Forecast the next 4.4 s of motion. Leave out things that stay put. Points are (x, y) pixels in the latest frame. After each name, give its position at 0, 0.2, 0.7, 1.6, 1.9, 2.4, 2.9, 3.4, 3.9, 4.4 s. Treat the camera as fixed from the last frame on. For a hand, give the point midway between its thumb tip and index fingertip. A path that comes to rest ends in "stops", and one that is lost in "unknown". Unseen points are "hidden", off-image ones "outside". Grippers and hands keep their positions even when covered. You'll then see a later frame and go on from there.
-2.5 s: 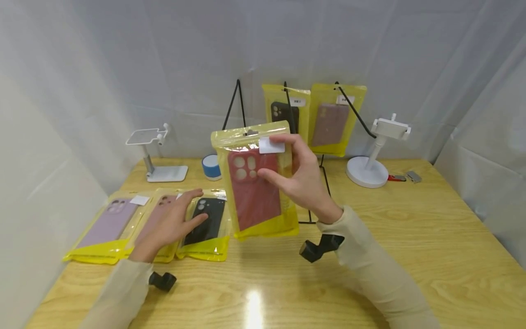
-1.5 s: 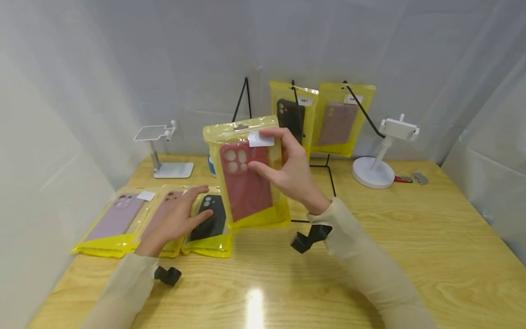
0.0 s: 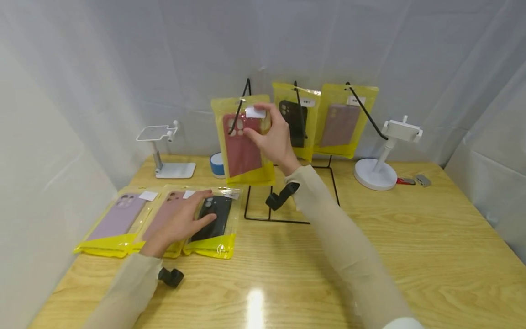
red phone case in yellow pouch: (242, 142) (243, 135) (244, 127) (247, 120) stops
right hand: (244, 120) (244, 113) (245, 106) (244, 106) (243, 107) (242, 109) (242, 120) (252, 145) (292, 175) (318, 191)

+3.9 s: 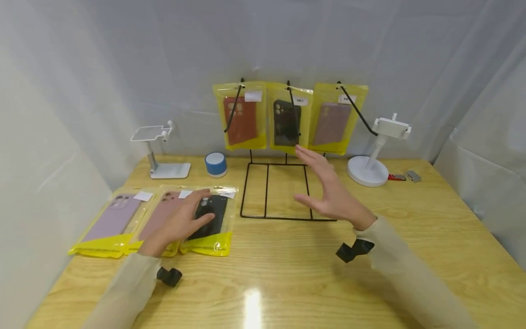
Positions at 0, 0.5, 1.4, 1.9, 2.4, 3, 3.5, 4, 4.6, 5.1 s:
black phone case in yellow pouch: (209, 220) (209, 220) (209, 220) (209, 220) (209, 220) (209, 220) (213, 220) (214, 222) (219, 222) (229, 219)
left hand: (208, 202) (207, 202) (197, 196) (194, 196) (196, 191) (198, 193) (194, 190) (193, 184) (200, 181) (207, 177)
right hand: (287, 172) (312, 188) (315, 201) unknown

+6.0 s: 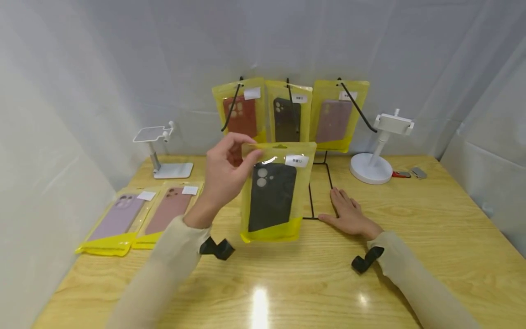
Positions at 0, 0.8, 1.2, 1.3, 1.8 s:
black phone case in yellow pouch: (274, 193) (290, 176) (287, 169) (286, 166) hidden
left hand: (253, 149) (273, 132) (276, 124) (276, 122) unknown

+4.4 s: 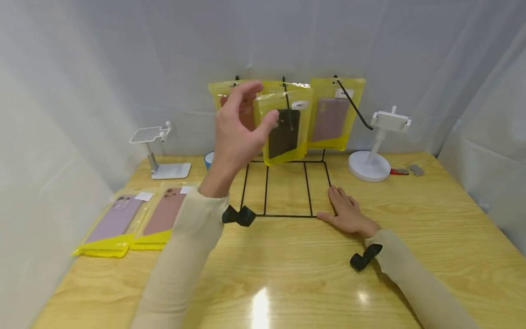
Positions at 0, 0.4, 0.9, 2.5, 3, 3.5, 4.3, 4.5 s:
pink phone case in yellow pouch: (165, 213) (165, 213) (165, 213) (165, 213) (168, 214) (167, 213) (166, 201) (171, 196)
left hand: (263, 101) (223, 106) (183, 130) (165, 191) (161, 192) (155, 188) (155, 169) (160, 165)

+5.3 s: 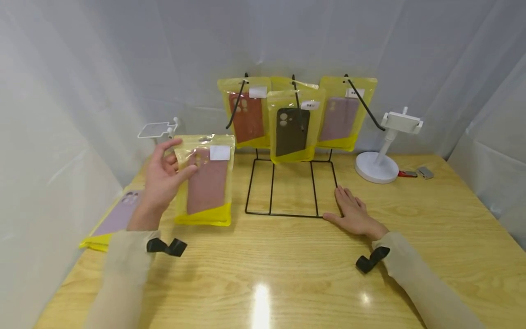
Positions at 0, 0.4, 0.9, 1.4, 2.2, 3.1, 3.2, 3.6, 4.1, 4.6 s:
pink phone case in yellow pouch: (206, 182) (224, 177) (240, 175) (245, 180) (249, 186) (246, 184) (245, 181) (242, 175) (235, 171) (231, 172)
left hand: (186, 154) (204, 153) (218, 151) (223, 155) (227, 160) (223, 159) (222, 156) (219, 150) (209, 148) (206, 147)

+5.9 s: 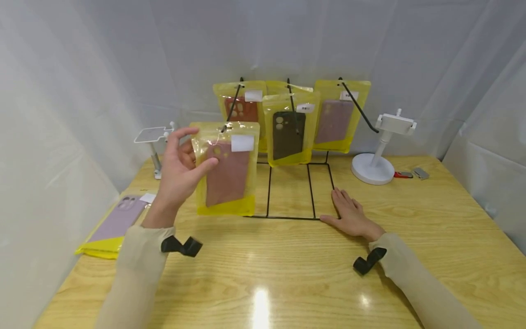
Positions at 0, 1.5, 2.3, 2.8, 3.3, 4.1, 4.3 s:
pink phone case in yellow pouch: (227, 171) (240, 137) (242, 130) stops
left hand: (203, 146) (219, 111) (216, 114) (203, 118) (179, 137) (141, 176) (139, 182)

